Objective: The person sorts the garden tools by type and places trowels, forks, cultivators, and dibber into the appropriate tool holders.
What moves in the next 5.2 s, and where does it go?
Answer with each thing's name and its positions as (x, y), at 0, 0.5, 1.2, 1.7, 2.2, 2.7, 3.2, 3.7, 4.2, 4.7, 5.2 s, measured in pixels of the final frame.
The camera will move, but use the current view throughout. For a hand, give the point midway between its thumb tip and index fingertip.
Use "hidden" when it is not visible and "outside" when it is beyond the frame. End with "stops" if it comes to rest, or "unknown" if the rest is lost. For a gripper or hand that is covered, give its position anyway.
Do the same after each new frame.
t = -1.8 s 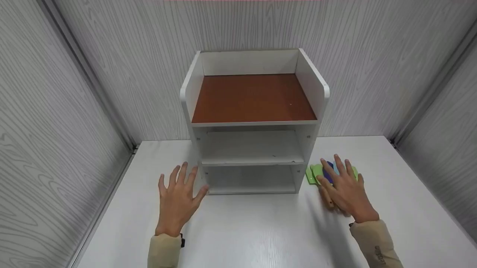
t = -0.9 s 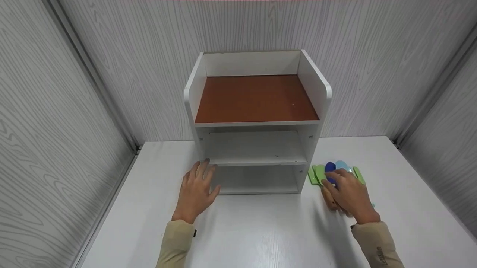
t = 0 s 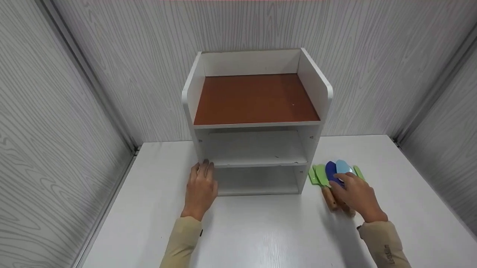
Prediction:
right hand: (330, 176) (329, 176) (331, 175) (337, 173) (340, 174) (341, 174) (338, 178) (336, 181) (335, 183) (332, 187) (332, 188)

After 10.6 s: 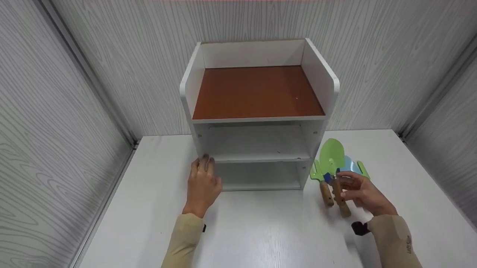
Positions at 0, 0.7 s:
green trowel with wooden handle: (334, 172) (322, 168)
right hand: (334, 182) (322, 178)

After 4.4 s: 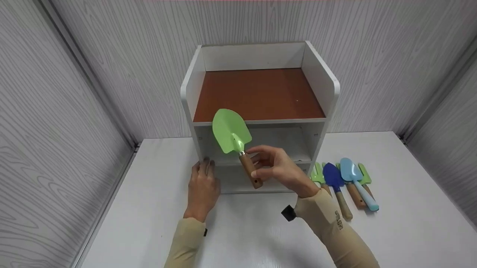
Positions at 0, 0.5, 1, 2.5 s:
green trowel with wooden handle: (238, 147) (232, 129) (230, 111) (221, 89)
right hand: (244, 161) (237, 142) (234, 122) (218, 88)

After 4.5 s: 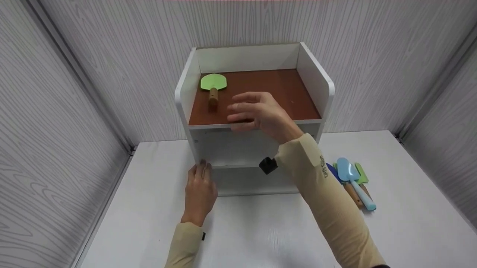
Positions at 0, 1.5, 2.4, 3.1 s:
right hand: (229, 99) (268, 133) (283, 147) (297, 157)

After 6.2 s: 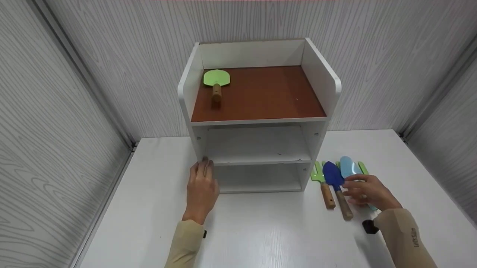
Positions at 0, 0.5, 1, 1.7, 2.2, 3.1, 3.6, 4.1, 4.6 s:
right hand: (341, 179) (344, 182) (341, 186) (338, 189) (336, 192) (336, 192) (338, 192) (338, 189) (336, 185)

